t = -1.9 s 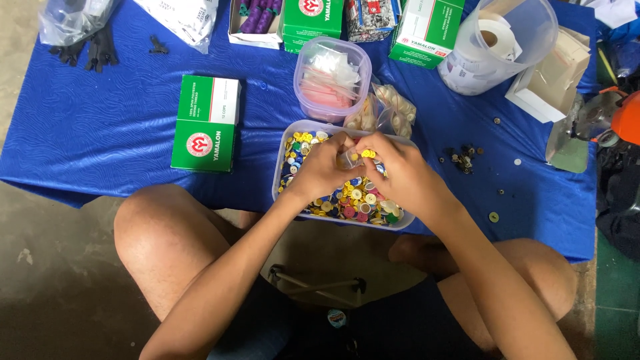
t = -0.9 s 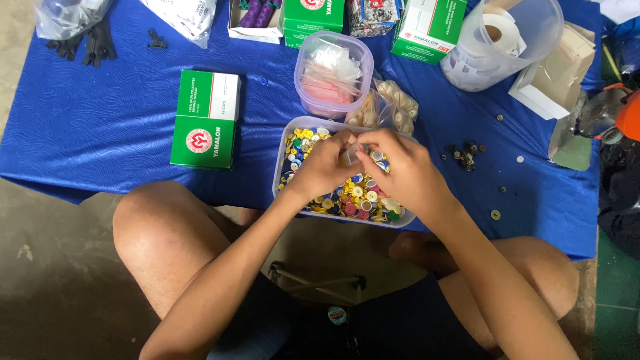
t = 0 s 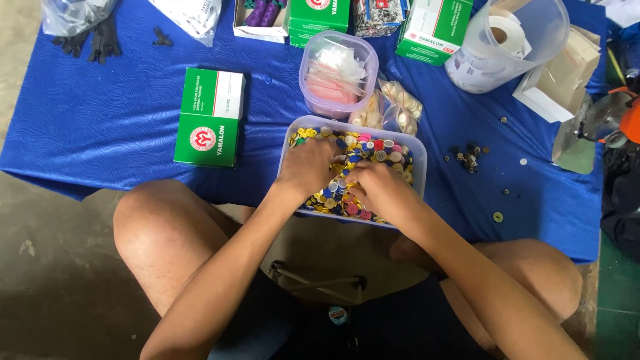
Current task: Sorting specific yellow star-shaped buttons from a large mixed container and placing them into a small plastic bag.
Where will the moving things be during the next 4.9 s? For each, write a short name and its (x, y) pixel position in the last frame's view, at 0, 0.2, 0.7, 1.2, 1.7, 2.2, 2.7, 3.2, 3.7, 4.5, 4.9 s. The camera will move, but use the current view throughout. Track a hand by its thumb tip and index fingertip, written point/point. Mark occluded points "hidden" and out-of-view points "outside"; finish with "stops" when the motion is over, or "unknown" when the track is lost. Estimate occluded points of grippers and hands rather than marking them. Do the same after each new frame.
small clear plastic bag: (337, 162) (338, 163) (341, 160) (338, 154) (340, 157) (339, 148) (338, 141) (335, 140) (341, 143) (343, 144) (344, 149)
bunch of yellow buttons: hidden hidden hidden hidden hidden (354, 160) (358, 153) (356, 156) (356, 155) (366, 160) (381, 141)
left hand: (337, 169)/(336, 159) (338, 171)/(335, 160) (339, 164)/(338, 159) (341, 161)/(341, 155) (339, 164)/(342, 159) (348, 157)/(348, 154) (360, 161)/(355, 153) (355, 155)/(350, 148) (352, 150)/(346, 144) (363, 150)/(363, 137) (362, 153)/(357, 146)
right hand: (351, 190)/(347, 181) (358, 186)/(355, 185) (358, 181)/(355, 180) (354, 192)/(352, 182) (358, 186)/(357, 186) (358, 166)/(357, 159) (359, 159)/(357, 157) (358, 152)/(354, 154) (359, 154)/(355, 151) (365, 146)/(353, 149) (387, 145)/(366, 134)

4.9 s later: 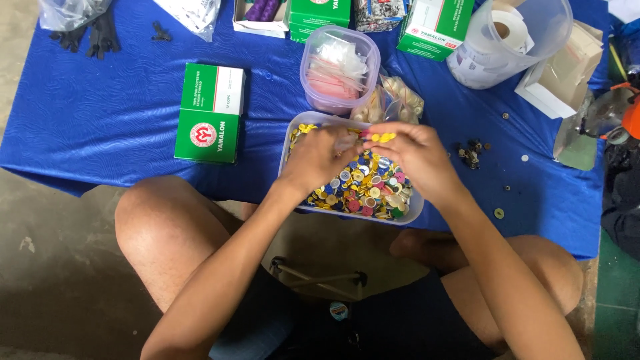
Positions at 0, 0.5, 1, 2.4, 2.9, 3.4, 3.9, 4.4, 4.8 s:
small clear plastic bag: (345, 145) (360, 158) (363, 162) (342, 130) (318, 105) (345, 127) (347, 139) (351, 149) (357, 158)
bunch of yellow buttons: (382, 137) (384, 147) (380, 154) (345, 148) hidden hidden hidden hidden hidden
yellow button: hidden hidden hidden hidden hidden (361, 170) (374, 148) (379, 142) (371, 154)
left hand: (364, 148)/(358, 142) (383, 168)/(371, 151) (376, 183)/(364, 157) (356, 121)/(351, 102) (328, 99)/(332, 96) (365, 129)/(355, 121) (361, 148)/(364, 144) (361, 162)/(365, 147) (369, 170)/(365, 157)
right hand: (388, 140)/(368, 130) (390, 156)/(370, 141) (376, 156)/(371, 142) (369, 154)/(360, 151) (355, 194)/(349, 185) (361, 176)/(352, 167) (370, 160)/(368, 143) (375, 151)/(373, 135) (369, 158)/(372, 148)

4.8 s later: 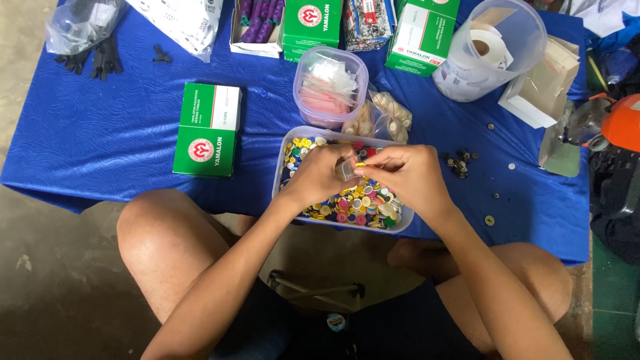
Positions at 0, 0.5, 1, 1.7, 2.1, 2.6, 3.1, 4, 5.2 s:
small clear plastic bag: (348, 169) (326, 146) (326, 160) (327, 164) (330, 163) (328, 159) (328, 158) (332, 172) (337, 175)
left hand: (360, 181)/(356, 168) (339, 142)/(347, 145) (327, 164)/(329, 163) (331, 163)/(336, 163) (337, 171)/(338, 173) (342, 170)/(340, 168) (342, 172)/(342, 167) (333, 181)/(337, 171) (340, 183)/(337, 182)
right hand: (358, 169)/(361, 159) (365, 169)/(367, 173) (346, 185)/(334, 172) (347, 188)/(338, 169) (346, 180)/(342, 172) (351, 169)/(345, 166) (357, 165)/(350, 164) (355, 177)/(355, 182) (355, 189)/(348, 182)

